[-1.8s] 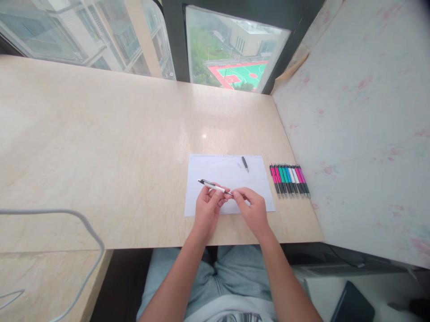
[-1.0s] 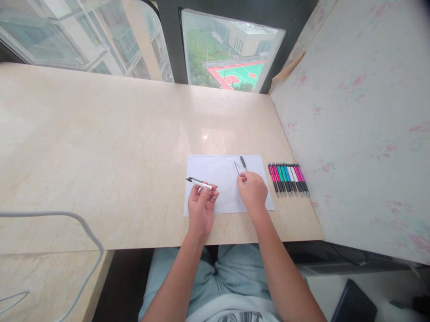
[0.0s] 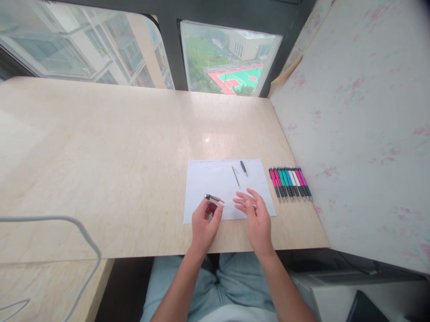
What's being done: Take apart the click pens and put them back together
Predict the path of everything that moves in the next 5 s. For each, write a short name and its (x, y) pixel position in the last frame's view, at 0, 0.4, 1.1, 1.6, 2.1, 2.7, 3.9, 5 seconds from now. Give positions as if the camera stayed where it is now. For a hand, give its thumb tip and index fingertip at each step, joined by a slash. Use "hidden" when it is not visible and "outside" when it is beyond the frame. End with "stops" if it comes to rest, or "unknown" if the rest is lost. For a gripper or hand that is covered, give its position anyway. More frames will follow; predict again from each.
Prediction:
white pen barrel with black clicker: (214, 199) (212, 198) (212, 198) (211, 195) (214, 174) (220, 173) stops
small white plastic click insert: (247, 203) (243, 197) (229, 174) stops
left hand: (222, 207)/(222, 204) (220, 206)/(221, 204) (220, 205)/(220, 203) (220, 204)/(218, 204) (215, 183)/(216, 178) (221, 189)/(220, 188) (232, 227)/(234, 231) (225, 209)/(227, 206)
right hand: (248, 201)/(246, 192) (249, 199)/(242, 201) (231, 176)/(227, 175) (252, 206)/(246, 204) (244, 210)/(238, 209) (245, 212)/(241, 212) (235, 220)/(241, 236) (233, 219)/(240, 236)

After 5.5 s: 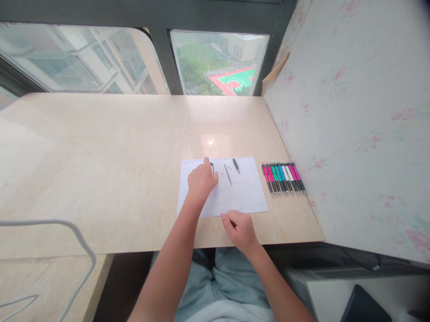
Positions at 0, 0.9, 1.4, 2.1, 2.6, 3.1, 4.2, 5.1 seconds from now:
white pen barrel with black clicker: (212, 168) (198, 185) (194, 187) (195, 187) (194, 189) (195, 190) (190, 187) (192, 186)
thin ink refill: (228, 175) (228, 175) (228, 175) (228, 175) (228, 175) (228, 175) (228, 177) (218, 187)
small white plastic click insert: (222, 174) (222, 174) (222, 171) (221, 182) (205, 191) hidden hidden hidden
left hand: (215, 173)/(208, 162) (202, 187)/(202, 184) (197, 189)/(197, 185) (200, 190)/(199, 187) (198, 190)/(198, 189) (197, 191)/(198, 190) (193, 188)/(193, 186) (196, 187)/(196, 185)
right hand: (225, 215)/(234, 230) (231, 209)/(229, 208) (226, 174)/(223, 171) (223, 181)/(222, 182) (209, 194)/(208, 193) (207, 193)/(204, 194) (235, 185)/(237, 182) (228, 196)/(225, 192)

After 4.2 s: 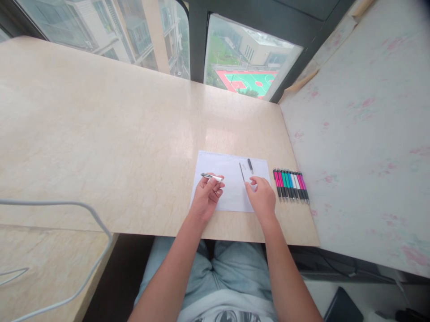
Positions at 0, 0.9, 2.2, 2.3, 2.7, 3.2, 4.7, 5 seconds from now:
white pen barrel with black clicker: (212, 177) (213, 176) (217, 178) (219, 179) (223, 183) (217, 178) stops
thin ink refill: (243, 174) (236, 182) (248, 189) (245, 188) (241, 191) (234, 184) stops
small metal spring: (245, 166) (245, 166) (245, 166) (245, 166) (245, 166) (245, 166) (248, 187) (246, 187)
left hand: (216, 179)/(214, 177) (218, 178)/(216, 176) (222, 179)/(219, 179) (225, 181)/(221, 180) (231, 187)/(227, 184) (222, 181)/(219, 178) stops
right hand: (249, 183)/(250, 180) (246, 192)/(243, 188) (266, 196)/(261, 196) (262, 195)/(256, 196) (251, 195)/(245, 195) (240, 194)/(240, 180) (253, 190)/(254, 188) (250, 190)/(250, 188)

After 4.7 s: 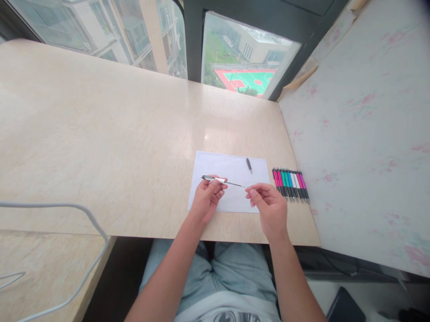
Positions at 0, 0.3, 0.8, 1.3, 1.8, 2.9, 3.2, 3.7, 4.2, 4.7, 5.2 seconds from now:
white pen barrel with black clicker: (214, 179) (214, 179) (218, 182) (216, 181) (213, 179) (217, 181) (220, 182) (222, 185) (224, 187) stops
black pen grip with silver tip: (249, 165) (249, 165) (249, 165) (249, 165) (249, 165) (258, 192) (253, 194) (245, 191) (247, 195) stops
left hand: (219, 180)/(218, 179) (220, 181)/(219, 179) (225, 184)/(226, 181) (224, 184)/(224, 182) (220, 181)/(219, 180) (226, 184)/(225, 181) (228, 186)/(228, 183) (230, 188)/(230, 185) (233, 191)/(233, 189) stops
right hand: (251, 191)/(252, 189) (248, 191)/(248, 188) (241, 190)/(241, 188) (238, 190)/(240, 189) (251, 173)/(255, 169) (268, 198)/(265, 196) (263, 198)/(260, 197) (254, 194)/(251, 192) (258, 193)/(258, 210) (256, 195)/(255, 202) (255, 195)/(254, 207)

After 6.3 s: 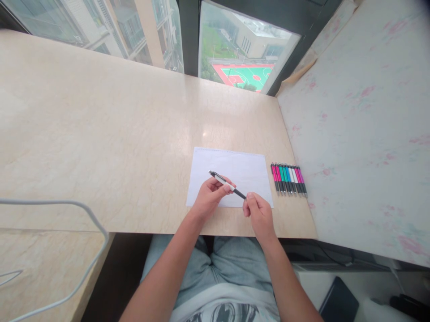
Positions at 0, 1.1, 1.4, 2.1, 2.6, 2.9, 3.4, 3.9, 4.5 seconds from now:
white pen barrel with black clicker: (222, 180) (295, 200) (295, 198) (293, 197) (290, 194) (267, 187) (233, 154) (216, 155) (214, 154)
black pen grip with silver tip: (241, 195) (268, 209) (267, 208) (267, 207) (265, 206) (258, 186) (212, 155) (203, 155) hidden
left hand: (231, 186)/(230, 183) (186, 181)/(186, 183) (193, 184)/(193, 185) (193, 184)/(193, 186) (194, 185)/(195, 187) (193, 181)/(195, 176) (202, 185)/(203, 174) stops
right hand: (248, 194)/(246, 212) (314, 193)/(296, 207) (314, 192)/(299, 206) (309, 191)/(298, 204) (310, 187)/(298, 190) (268, 177)/(262, 181) (213, 145)/(212, 155) (202, 147)/(204, 159) (200, 148)/(203, 158)

